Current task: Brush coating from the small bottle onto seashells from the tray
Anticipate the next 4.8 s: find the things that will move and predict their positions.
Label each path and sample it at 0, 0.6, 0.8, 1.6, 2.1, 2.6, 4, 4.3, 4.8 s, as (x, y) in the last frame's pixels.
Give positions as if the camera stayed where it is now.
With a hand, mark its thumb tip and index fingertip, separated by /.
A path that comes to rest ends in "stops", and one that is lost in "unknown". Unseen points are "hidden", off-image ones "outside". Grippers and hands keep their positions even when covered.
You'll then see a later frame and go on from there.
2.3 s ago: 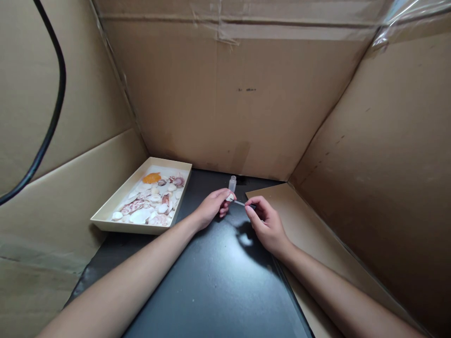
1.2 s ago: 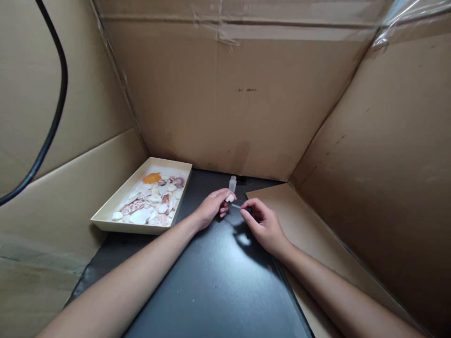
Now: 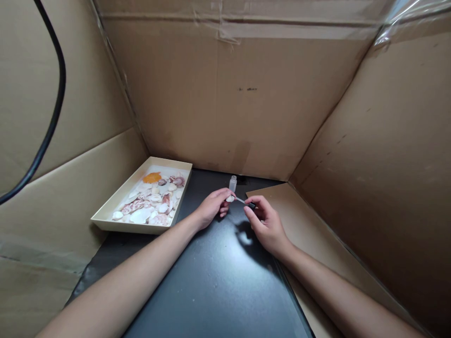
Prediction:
left hand: (234, 192)/(234, 199) (233, 191)/(234, 197) (233, 191)/(233, 197) (232, 189)/(234, 199) (233, 191)/(232, 195) (232, 190)/(228, 195) stops

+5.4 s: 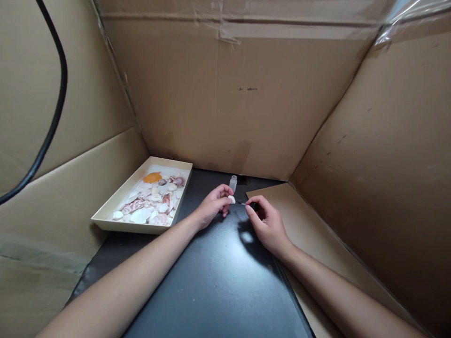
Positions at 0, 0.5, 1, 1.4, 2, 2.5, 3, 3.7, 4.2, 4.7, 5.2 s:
black cap with applicator brush: (250, 204) (249, 206) (253, 200) (254, 202) (258, 197) (256, 203) stops
small translucent bottle: (233, 184) (233, 184) (233, 184) (233, 184) (236, 199) (242, 208) stops
left hand: (235, 201)/(231, 195) (235, 202)/(232, 195) (228, 200)/(231, 201) (234, 190)/(230, 184) (234, 206)/(234, 203) (239, 214)/(239, 212) (240, 215)/(237, 215) (240, 214)/(236, 214) (240, 214)/(235, 214) (240, 214)/(235, 214) (240, 213)/(238, 211)
right hand: (247, 207)/(246, 207) (245, 210)/(242, 207) (252, 203)/(250, 201) (254, 200)/(248, 202) (259, 199)/(254, 198) (258, 202)/(254, 206) (260, 199)/(256, 199) (256, 204)/(256, 199) (253, 199)/(253, 200) (254, 197)/(257, 207) (255, 197)/(256, 205)

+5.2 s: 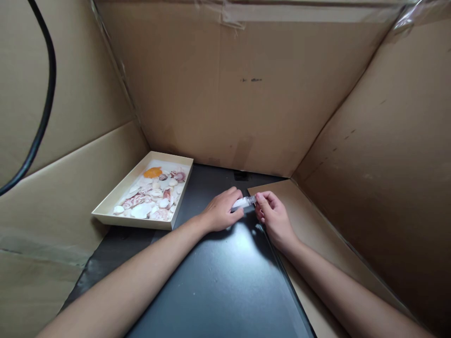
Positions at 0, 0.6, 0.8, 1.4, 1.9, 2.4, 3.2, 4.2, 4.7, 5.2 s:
right hand: (257, 194)/(257, 202) (258, 193)/(258, 199) (259, 193)/(258, 199) (258, 193)/(257, 199) (257, 193)/(256, 197) (258, 193)/(254, 194) (256, 201)/(259, 198) (257, 199)/(255, 193) (258, 193)/(257, 199) (257, 195)/(256, 195)

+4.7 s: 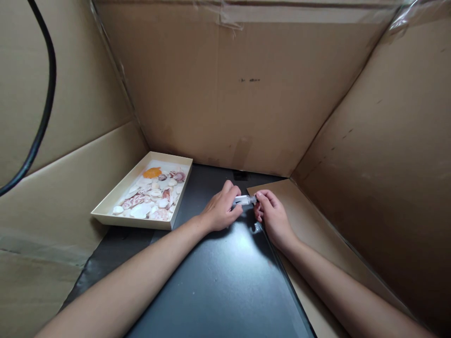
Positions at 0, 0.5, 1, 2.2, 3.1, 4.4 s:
small translucent bottle: (243, 200) (242, 199) (243, 199) (226, 185) stops
left hand: (240, 205)/(240, 201) (239, 203)/(238, 200) (240, 204)/(239, 200) (228, 191)/(224, 190) (180, 182)/(179, 185) (182, 180)/(182, 182)

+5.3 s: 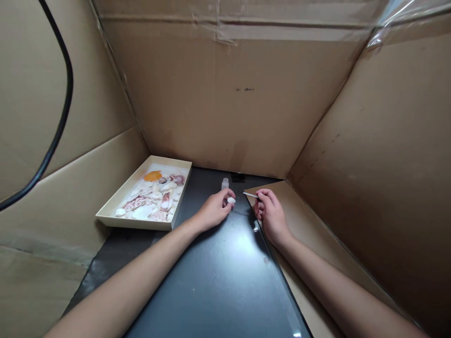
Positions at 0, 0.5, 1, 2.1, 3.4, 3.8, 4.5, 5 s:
black cap with applicator brush: (255, 196) (246, 196) (245, 199) (241, 198) (239, 199) (242, 198) (243, 196) (238, 198)
left hand: (233, 204)/(235, 201) (230, 199)/(225, 199) (230, 196)/(224, 199) (231, 200)/(225, 199) (223, 198)/(221, 198) stops
right hand: (257, 192)/(259, 196) (251, 191)/(251, 195) (244, 196)/(246, 196) (240, 199)/(242, 199) (240, 200)/(240, 198) (239, 200)/(242, 196) (241, 199)/(240, 193) (239, 199)/(237, 195)

